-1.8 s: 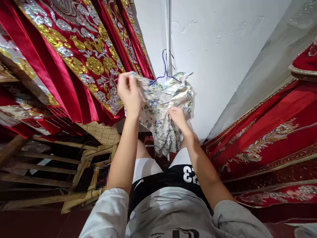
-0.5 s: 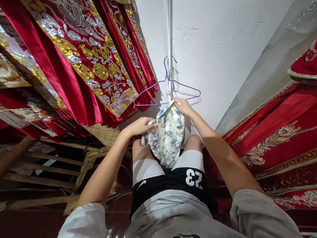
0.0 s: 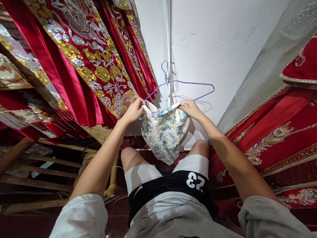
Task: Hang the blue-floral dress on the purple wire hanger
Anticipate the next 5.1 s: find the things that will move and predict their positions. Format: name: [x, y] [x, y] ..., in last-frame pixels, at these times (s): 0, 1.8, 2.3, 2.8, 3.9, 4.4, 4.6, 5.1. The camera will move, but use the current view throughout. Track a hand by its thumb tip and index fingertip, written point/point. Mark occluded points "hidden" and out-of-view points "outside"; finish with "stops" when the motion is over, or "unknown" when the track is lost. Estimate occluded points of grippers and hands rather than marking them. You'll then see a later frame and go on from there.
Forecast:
blue-floral dress: [165, 132] [169, 110] [168, 126] [170, 142] [171, 127] [173, 128] [172, 124] [169, 119]
purple wire hanger: [172, 93] [162, 65] [158, 78] [163, 87] [171, 84] [172, 91] stops
left hand: [144, 107]/[145, 105] [160, 59]/[157, 67] [161, 64]/[158, 77] unknown

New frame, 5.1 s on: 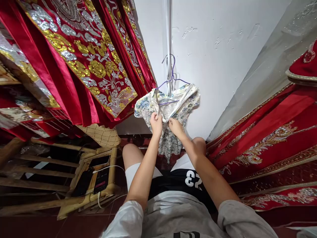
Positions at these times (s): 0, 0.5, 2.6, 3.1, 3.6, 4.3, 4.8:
blue-floral dress: [168, 118] [170, 122] [177, 128] [166, 143] [169, 135] [167, 130] [173, 124]
left hand: [161, 114]/[159, 116] [172, 136]/[171, 134] [155, 121]/[156, 124] [163, 114]/[164, 115] [158, 132]/[150, 136] [147, 98]/[152, 92] [144, 89]/[144, 86]
right hand: [169, 122]/[169, 124] [169, 134]/[170, 139] [181, 129]/[184, 135] [167, 125]/[167, 126] [175, 103]/[176, 105] [185, 108]/[184, 106] [196, 94]/[197, 99]

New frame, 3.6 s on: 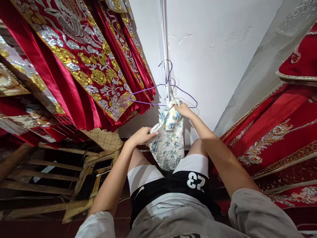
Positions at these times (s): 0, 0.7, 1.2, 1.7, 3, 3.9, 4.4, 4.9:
blue-floral dress: [169, 138] [167, 132] [172, 126] [170, 128] [151, 134] [172, 127] [168, 125] [167, 119]
purple wire hanger: [166, 94] [175, 94] [169, 89] [168, 89] [151, 93] [169, 90] [164, 93] [164, 93]
left hand: [159, 134]/[151, 139] [147, 102]/[152, 97] [143, 94]/[143, 91] [158, 90]/[159, 88] [150, 77]/[151, 80] [160, 84]/[164, 84] [161, 115]/[153, 112] [165, 119]/[164, 120]
right hand: [174, 106]/[176, 107] [184, 110]/[183, 108] [194, 96]/[195, 101] unknown

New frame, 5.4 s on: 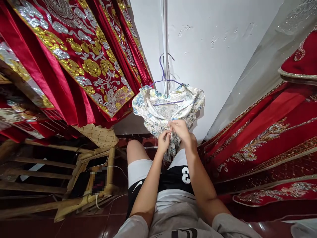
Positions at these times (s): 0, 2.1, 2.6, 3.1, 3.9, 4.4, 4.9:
blue-floral dress: [167, 116] [169, 123] [170, 134] [173, 143] [163, 128] [169, 123] [170, 125]
left hand: [170, 134]/[171, 136] [144, 125]/[145, 129] [163, 123]/[165, 125] [171, 126]/[165, 135] [139, 109]/[137, 111] [138, 93]/[141, 93] [151, 86]/[151, 86]
right hand: [168, 122]/[168, 127] [169, 126]/[168, 131] [173, 123]/[168, 127] [174, 129]/[176, 123] [179, 107]/[180, 108] [193, 100]/[195, 96] unknown

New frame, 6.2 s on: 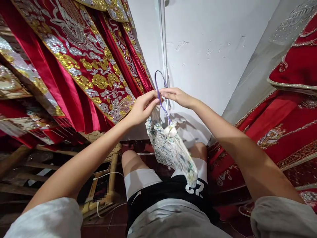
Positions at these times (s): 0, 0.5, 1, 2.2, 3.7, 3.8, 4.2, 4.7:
blue-floral dress: [171, 149] [155, 149] [166, 128] [171, 127] [171, 125] [173, 124] [172, 122] [165, 125]
purple wire hanger: [162, 106] [170, 107] [170, 90] [167, 98] [162, 96] stops
left hand: [160, 100]/[160, 104] [167, 98]/[168, 100] [161, 82]/[165, 81] [156, 93]/[160, 95] [172, 140]/[172, 140] [176, 140]/[176, 140] [170, 132]/[171, 129] [152, 93]/[153, 95]
right hand: [158, 93]/[160, 98] [175, 98]/[182, 105] [173, 78]/[181, 85] [171, 122]/[170, 127] [172, 123]/[170, 126] unknown

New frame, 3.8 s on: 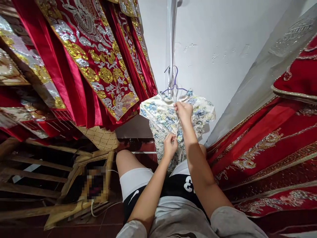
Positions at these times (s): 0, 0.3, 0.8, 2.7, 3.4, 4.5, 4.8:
blue-floral dress: [174, 124] [176, 121] [169, 123] [179, 149] [160, 139] [165, 134] [161, 133]
left hand: [176, 140]/[177, 140] [172, 131]/[173, 128] [158, 90]/[159, 92] [162, 155]/[147, 155] [142, 121]/[136, 125] [133, 112]/[133, 109] [135, 105]/[136, 101]

